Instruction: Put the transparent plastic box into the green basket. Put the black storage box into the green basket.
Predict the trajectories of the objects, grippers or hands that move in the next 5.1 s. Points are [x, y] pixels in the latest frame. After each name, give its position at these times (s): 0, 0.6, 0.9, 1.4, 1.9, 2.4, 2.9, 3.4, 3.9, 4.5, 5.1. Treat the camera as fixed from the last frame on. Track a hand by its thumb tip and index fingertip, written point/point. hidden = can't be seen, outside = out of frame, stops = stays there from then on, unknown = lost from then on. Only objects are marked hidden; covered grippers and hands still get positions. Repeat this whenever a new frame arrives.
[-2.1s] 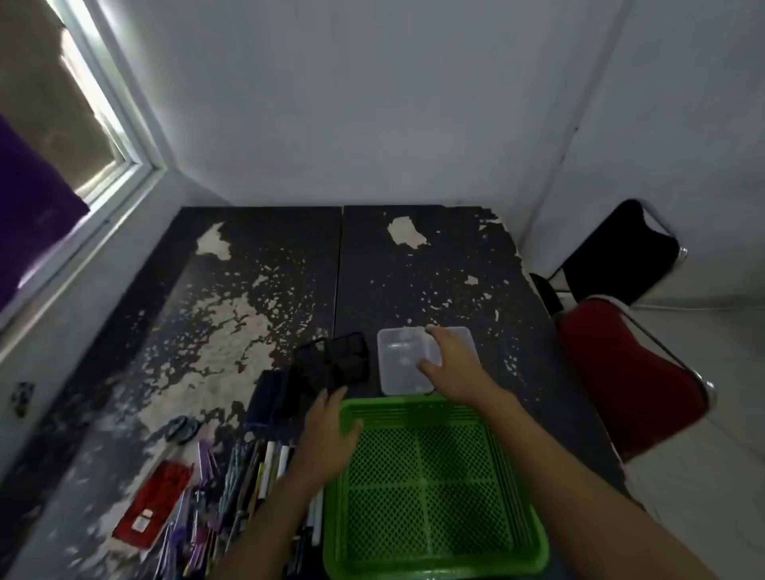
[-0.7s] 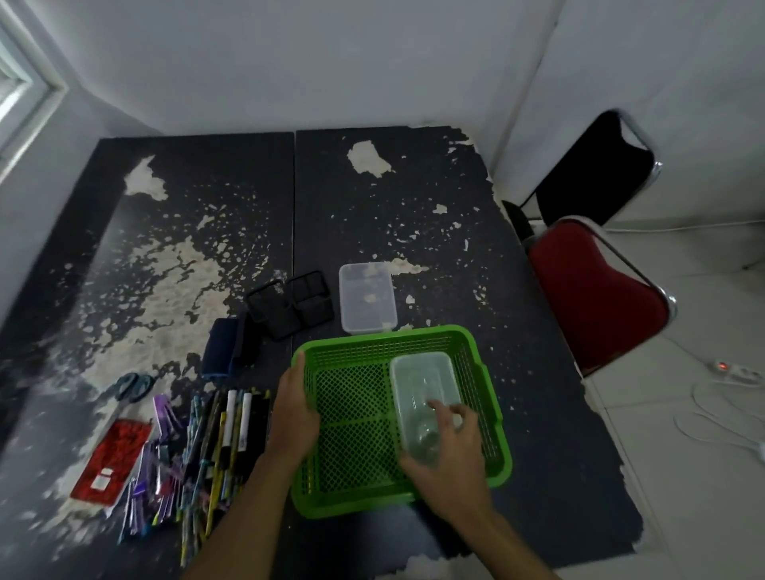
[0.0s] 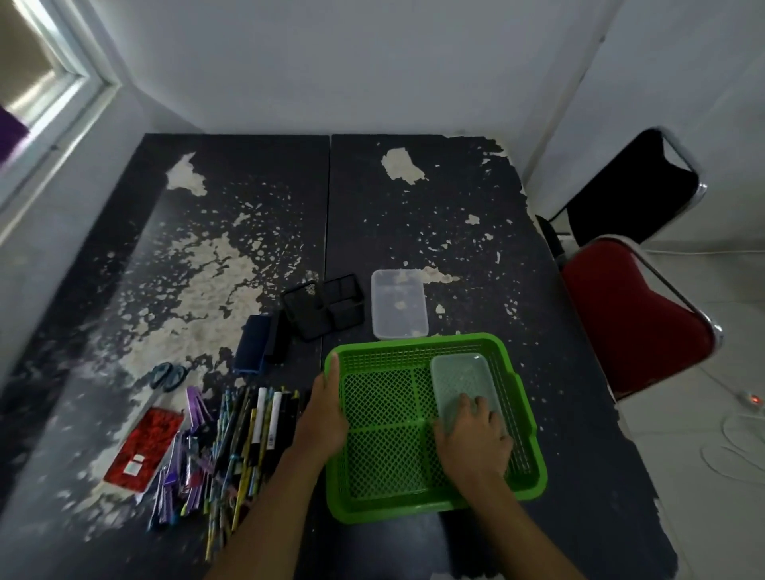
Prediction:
transparent plastic box: [399, 303] [399, 296] [433, 273] [464, 410] [473, 396] stops
black storage box: [343, 303] [343, 303] [343, 303] [343, 303] [343, 303] [338, 300] [364, 289] [409, 382] [411, 373] [400, 376] [400, 376]
black storage box: [306, 311] [306, 311] [306, 311] [306, 311] [306, 311] [306, 311] [306, 311] [306, 311] [306, 311] [302, 312] [325, 303]
left hand: [348, 405]/[330, 349] [355, 399]/[328, 349] [352, 405]/[328, 349] [341, 409]/[330, 350] [339, 408]/[329, 348] [333, 413]/[329, 353] stops
right hand: [438, 418]/[465, 393] [364, 317]/[406, 286] [393, 304]/[445, 268] [429, 445]/[474, 401] [439, 423]/[469, 394] [348, 318]/[347, 265] [373, 313]/[379, 265] [411, 405]/[412, 345] [415, 399]/[413, 341] [307, 329]/[303, 275] [322, 328]/[330, 271]

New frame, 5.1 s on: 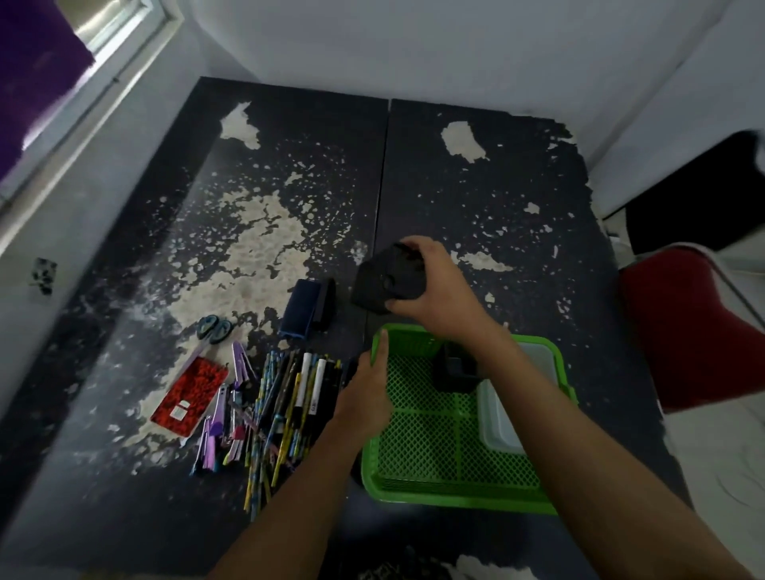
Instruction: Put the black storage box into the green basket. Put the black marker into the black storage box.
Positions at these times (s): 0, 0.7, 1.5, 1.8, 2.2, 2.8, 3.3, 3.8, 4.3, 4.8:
black storage box: [390, 279] [465, 409] [462, 403] [463, 402] [465, 404] stops
black marker: hidden hidden hidden hidden hidden [251, 389] [353, 396] [383, 373] [382, 388] [376, 393]
left hand: [377, 392]/[383, 327] [375, 385]/[382, 327] [372, 390]/[381, 329] [381, 389]/[382, 329] [303, 388]/[294, 368] [252, 399]/[266, 399] [367, 404]/[374, 392] [369, 419]/[371, 388] [301, 401]/[299, 387] [273, 403]/[272, 404]
right hand: [388, 304]/[403, 245] [470, 447]/[468, 379] [465, 441]/[467, 370] [462, 444]/[466, 371] [445, 435]/[460, 382] [392, 433]/[403, 391] [366, 383]/[359, 399] [386, 380]/[387, 393] [384, 388]/[382, 388] [383, 393]/[387, 384]

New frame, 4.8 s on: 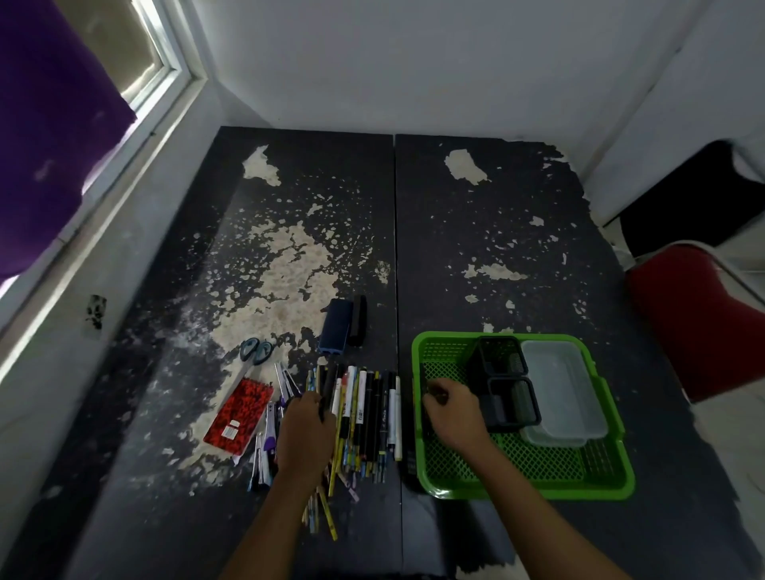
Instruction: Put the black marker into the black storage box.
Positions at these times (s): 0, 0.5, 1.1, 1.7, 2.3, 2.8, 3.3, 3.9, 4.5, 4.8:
black marker: [327, 392] [437, 381] [436, 387] [430, 383] stops
white marker with black cap: [350, 395] [350, 395] [350, 395] [350, 395] [350, 395] [351, 390] [353, 389] [418, 361] [439, 382] [436, 383]
left hand: [325, 413]/[324, 414] [434, 408]/[435, 399] [418, 418]/[416, 399] [323, 420]/[324, 414] [301, 417]/[301, 408] [353, 396]/[346, 388] [352, 409]/[347, 393] [426, 389]/[421, 386] [424, 407]/[421, 380] [375, 401]/[375, 392]
right hand: [430, 396]/[430, 388] [430, 382]/[438, 397] [430, 387]/[441, 394] [414, 380]/[423, 371] [414, 382]/[418, 389] [414, 384]/[422, 383] [416, 386]/[424, 380] [424, 363]/[422, 359] [438, 376]/[441, 384] [436, 376]/[438, 390]

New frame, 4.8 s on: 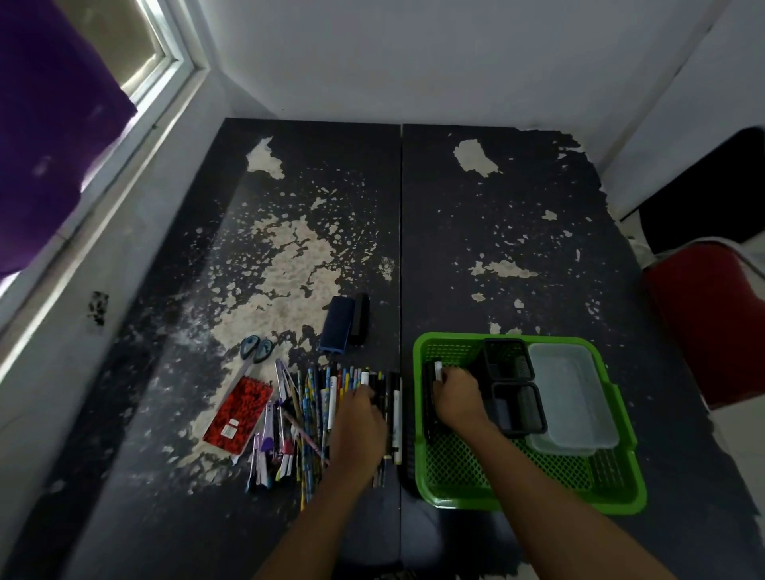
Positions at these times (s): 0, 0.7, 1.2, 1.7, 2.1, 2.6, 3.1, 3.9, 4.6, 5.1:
white marker with black cap: [365, 392] [420, 374] [449, 379] [439, 386] hidden hidden hidden hidden hidden hidden
white marker with black cap: [332, 403] [332, 403] [332, 403] [332, 403] [333, 396] [331, 396] [428, 368] [437, 389] hidden hidden
left hand: [373, 404]/[375, 395] [426, 388]/[422, 377] [425, 402]/[419, 368] [403, 390]/[399, 370] [341, 414]/[328, 392] [337, 412]/[331, 416] [425, 388]/[421, 384] [411, 394]/[405, 371] [330, 409]/[320, 406] [333, 401]/[311, 407]
right hand: [438, 379]/[440, 393] [426, 363]/[422, 368] [451, 371]/[453, 373] [451, 396]/[446, 378] [431, 395]/[429, 371] [428, 399]/[422, 389] [430, 355]/[438, 342] [449, 381]/[445, 382] [404, 387]/[420, 378] [403, 389]/[420, 379]

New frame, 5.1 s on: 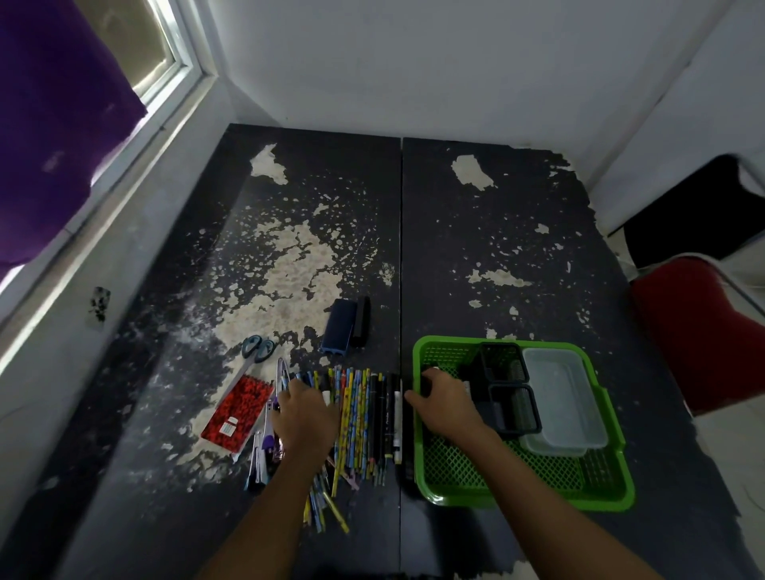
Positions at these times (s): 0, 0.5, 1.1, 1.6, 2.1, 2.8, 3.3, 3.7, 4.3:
white marker with black cap: [325, 402] [410, 366] [448, 393] [449, 393] hidden hidden hidden hidden hidden
black marker: [380, 419] [377, 412] [373, 404] [375, 399] [402, 364] [431, 389] hidden hidden hidden
black marker: [390, 415] [390, 415] [390, 415] [390, 415] [394, 412] [401, 408] [403, 402] [404, 355] [452, 370]
left hand: [335, 399]/[313, 405] [413, 370]/[409, 370] [374, 421]/[370, 423] [380, 421]/[371, 420] [413, 391]/[406, 388] [400, 419]/[397, 417] [412, 416]/[402, 429] [414, 374]/[405, 378] [431, 395]/[421, 371]
right hand: [406, 388]/[422, 379] [422, 370]/[416, 355] [460, 384]/[455, 383] [461, 385]/[457, 390] [431, 371]/[430, 372] [427, 391]/[441, 391] [435, 388]/[433, 393] [437, 356]/[430, 359] [458, 366]/[456, 356]

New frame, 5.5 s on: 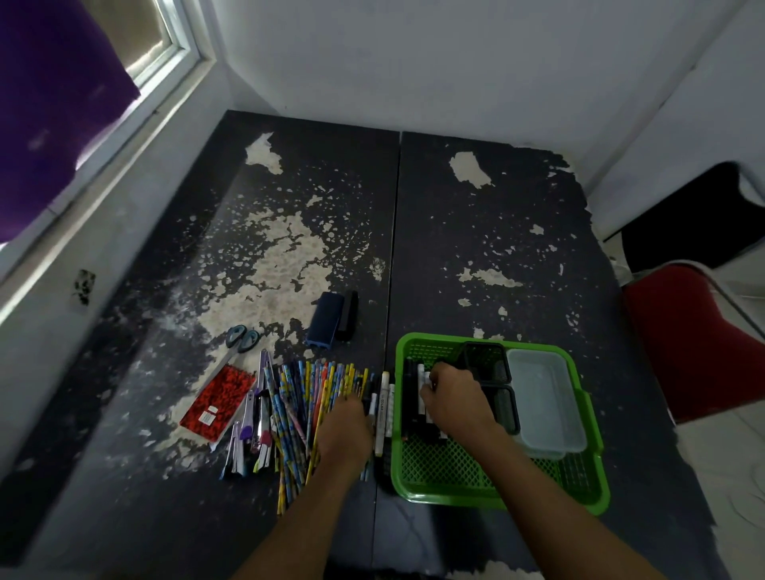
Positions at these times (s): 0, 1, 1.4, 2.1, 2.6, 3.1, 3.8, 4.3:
white marker with black cap: [373, 403] [373, 403] [377, 403] [418, 364] [425, 392] [423, 398] hidden hidden
white marker with yellowish tip: [381, 414] [381, 414] [381, 414] [381, 414] [379, 403] [375, 404] [431, 354] [438, 378]
left hand: [369, 412]/[359, 412] [376, 382]/[378, 385] [376, 415]/[369, 416] [422, 374]/[417, 365] [385, 429]/[372, 432] [387, 424]/[371, 429] [396, 367]/[397, 379] [392, 402]/[386, 415]
right hand: [425, 380]/[437, 390] [423, 406]/[436, 379] [418, 401]/[428, 382] [412, 355]/[411, 364] [444, 393]/[440, 387] [427, 378]/[433, 370] [425, 350]/[429, 345] [442, 381]/[439, 384]

